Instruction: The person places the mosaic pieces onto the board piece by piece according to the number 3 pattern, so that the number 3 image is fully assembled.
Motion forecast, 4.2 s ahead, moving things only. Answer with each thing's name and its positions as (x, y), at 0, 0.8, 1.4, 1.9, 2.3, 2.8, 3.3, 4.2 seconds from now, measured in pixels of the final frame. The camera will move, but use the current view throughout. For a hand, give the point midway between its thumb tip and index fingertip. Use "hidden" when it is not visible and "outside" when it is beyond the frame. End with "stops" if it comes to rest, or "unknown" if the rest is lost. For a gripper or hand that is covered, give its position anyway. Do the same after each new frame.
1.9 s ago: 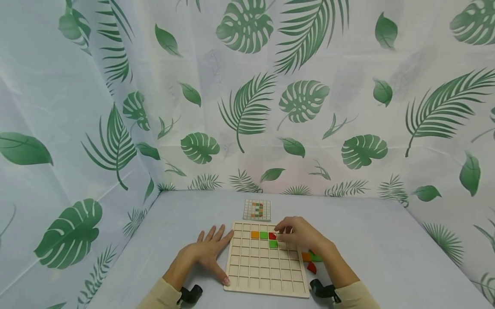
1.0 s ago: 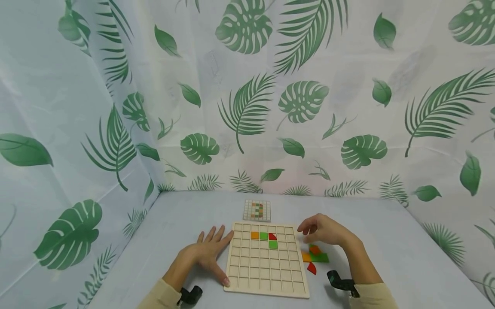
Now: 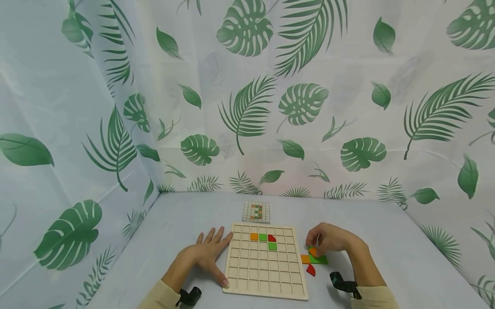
orange square tile: (313, 251) (314, 251) (298, 230) (290, 227) (282, 229) (276, 237) (274, 243) (273, 250)
right hand: (320, 252) (320, 253) (303, 229) (294, 226) (288, 227) (282, 235) (279, 240) (278, 247)

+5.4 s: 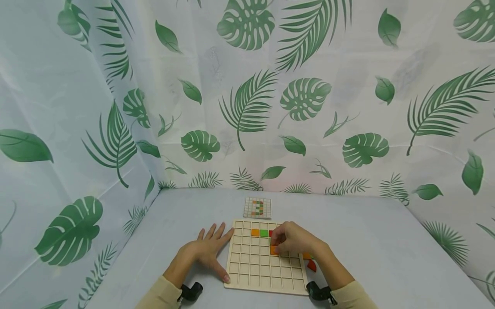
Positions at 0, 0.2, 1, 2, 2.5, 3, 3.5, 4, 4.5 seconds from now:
right hand: (281, 249) (281, 249) (281, 249) (294, 231) (303, 232) (309, 234) (317, 241) stops

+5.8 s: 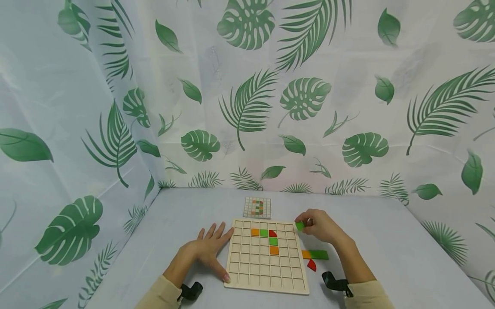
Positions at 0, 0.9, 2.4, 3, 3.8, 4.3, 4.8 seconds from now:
green square tile: (300, 226) (288, 226) (267, 242) (267, 246) stops
right hand: (306, 226) (294, 228) (272, 243) (273, 248) (270, 251) stops

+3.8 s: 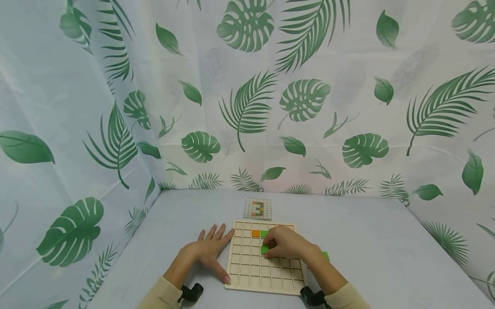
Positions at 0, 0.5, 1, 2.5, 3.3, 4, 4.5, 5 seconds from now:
right hand: (270, 252) (270, 253) (270, 253) (280, 235) (294, 230) (304, 233) (318, 249) (321, 254)

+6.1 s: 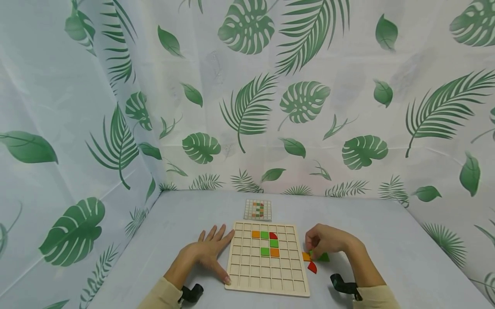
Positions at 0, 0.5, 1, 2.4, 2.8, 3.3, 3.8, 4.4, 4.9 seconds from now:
green square tile: (313, 255) (303, 236) (297, 228) (277, 245) (276, 250) (276, 256) (275, 260) stops
right hand: (318, 252) (309, 233) (303, 226) (285, 241) (283, 246) (282, 253) (282, 257) stops

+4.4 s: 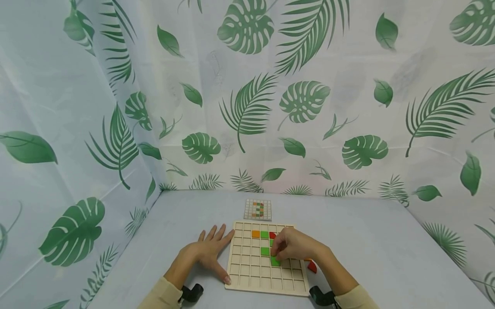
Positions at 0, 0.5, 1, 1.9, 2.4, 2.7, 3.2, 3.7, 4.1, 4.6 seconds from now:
right hand: (282, 258) (282, 260) (282, 262) (292, 253) (315, 259) (318, 261) (319, 261) (317, 262) (313, 258) (301, 248)

